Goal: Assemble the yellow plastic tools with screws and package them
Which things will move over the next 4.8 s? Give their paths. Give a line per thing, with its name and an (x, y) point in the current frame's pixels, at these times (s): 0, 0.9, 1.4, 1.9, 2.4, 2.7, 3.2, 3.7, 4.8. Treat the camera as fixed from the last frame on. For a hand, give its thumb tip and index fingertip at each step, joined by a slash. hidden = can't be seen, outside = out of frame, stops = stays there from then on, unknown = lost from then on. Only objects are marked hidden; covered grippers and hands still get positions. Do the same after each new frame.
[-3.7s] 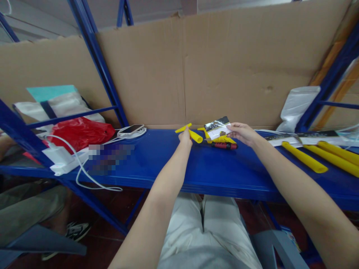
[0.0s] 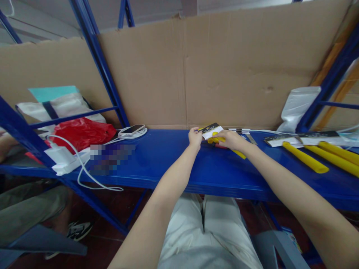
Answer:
yellow plastic scraper: (229, 145) (297, 139) (303, 144) (309, 149) (316, 154) stops
black and white packaging sleeve: (211, 131) (272, 118) (278, 124) (284, 130) (292, 137) stops
yellow plastic scraper: (208, 135) (208, 135) (208, 135) (208, 135) (208, 135) (205, 133) (203, 133) (203, 127) (230, 128)
left hand: (201, 132)/(200, 127) (201, 132)/(201, 127) (202, 132)/(201, 128) (203, 133)/(204, 130) (211, 140)/(213, 139) (208, 141)/(208, 140) (202, 141)/(205, 137) (198, 132)/(202, 128) (221, 139)/(224, 129)
right hand: (218, 141)/(212, 137) (276, 130)/(272, 126) unknown

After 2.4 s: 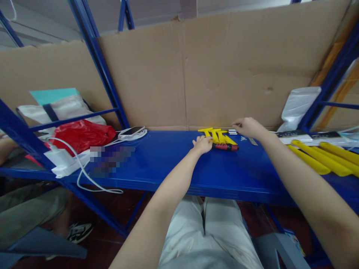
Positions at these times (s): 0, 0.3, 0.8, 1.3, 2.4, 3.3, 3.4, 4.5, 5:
yellow plastic scraper: (207, 134) (205, 134) (203, 135) (203, 128) (230, 129) (206, 144) stops
left hand: (211, 141)/(213, 140) (208, 142)/(208, 141) (203, 142)/(205, 139) (198, 133)/(202, 129) (221, 140)/(224, 130) (215, 138)/(212, 138) (215, 139)/(212, 139) stops
right hand: (235, 127)/(231, 128) (227, 137)/(224, 139) (223, 139)/(220, 142) (225, 138)/(220, 135) (251, 117)/(248, 115) (220, 133)/(221, 140) (220, 133)/(221, 140) (246, 139)/(256, 141) unknown

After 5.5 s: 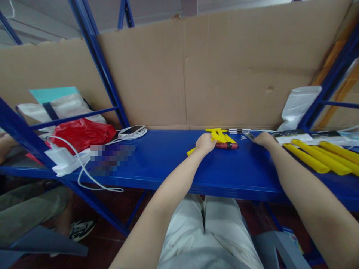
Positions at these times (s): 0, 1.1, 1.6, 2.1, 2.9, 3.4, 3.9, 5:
metal scraper blade: hidden (220, 133) (221, 131) (220, 131) (223, 129) (229, 135) hidden (228, 140)
left hand: (215, 141)/(212, 140) (216, 140)/(213, 138) (216, 139)/(214, 136) (216, 138)/(214, 135) (217, 137)/(222, 130) (221, 140)/(227, 134) (224, 142)/(231, 135) (221, 143)/(225, 138)

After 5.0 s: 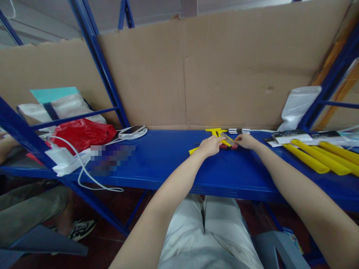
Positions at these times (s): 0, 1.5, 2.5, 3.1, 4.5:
small yellow clamp plate: hidden (239, 130) (230, 135) (227, 137) (224, 132)
right hand: (235, 142)/(234, 143) (240, 129)/(239, 127) (230, 133)/(228, 131) (226, 136)/(228, 135) (224, 133)/(227, 135)

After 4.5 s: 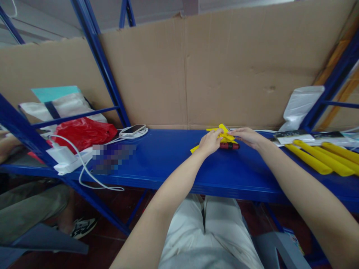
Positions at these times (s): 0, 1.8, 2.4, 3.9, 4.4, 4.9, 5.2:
small yellow clamp plate: (225, 132) (230, 138) (230, 138) (233, 143) (231, 138) (228, 135) (226, 137)
left hand: (221, 137)/(224, 133) (224, 141)/(226, 137) (224, 142)/(226, 137) (227, 144)/(229, 141) (224, 141)/(226, 138) (223, 140)/(223, 130) (218, 142)/(222, 131)

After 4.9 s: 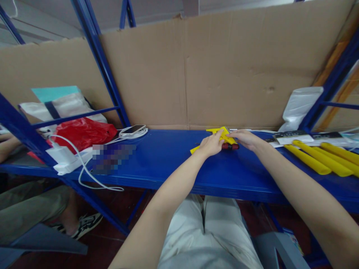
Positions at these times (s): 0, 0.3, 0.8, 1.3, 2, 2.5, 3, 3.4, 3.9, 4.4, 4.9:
small yellow clamp plate: (228, 135) (226, 137) (226, 139) (227, 141) (227, 140) (227, 140) (228, 140) (225, 128) (218, 131) stops
left hand: (223, 141)/(223, 130) (218, 143)/(221, 131) (218, 144)/(221, 135) (219, 145)/(222, 137) (219, 146)/(223, 137) (220, 146)/(224, 137) (220, 146)/(224, 136) (220, 139)/(226, 136) (218, 142)/(219, 139) stops
right hand: (224, 135)/(225, 137) (222, 136)/(224, 139) (240, 136)/(236, 138) (244, 141)/(240, 140) (240, 141)/(239, 142) (240, 141)/(238, 141) (241, 140)/(238, 141) (234, 132)/(235, 132) (223, 136)/(226, 134) (222, 137)/(225, 135) (223, 136)/(224, 132)

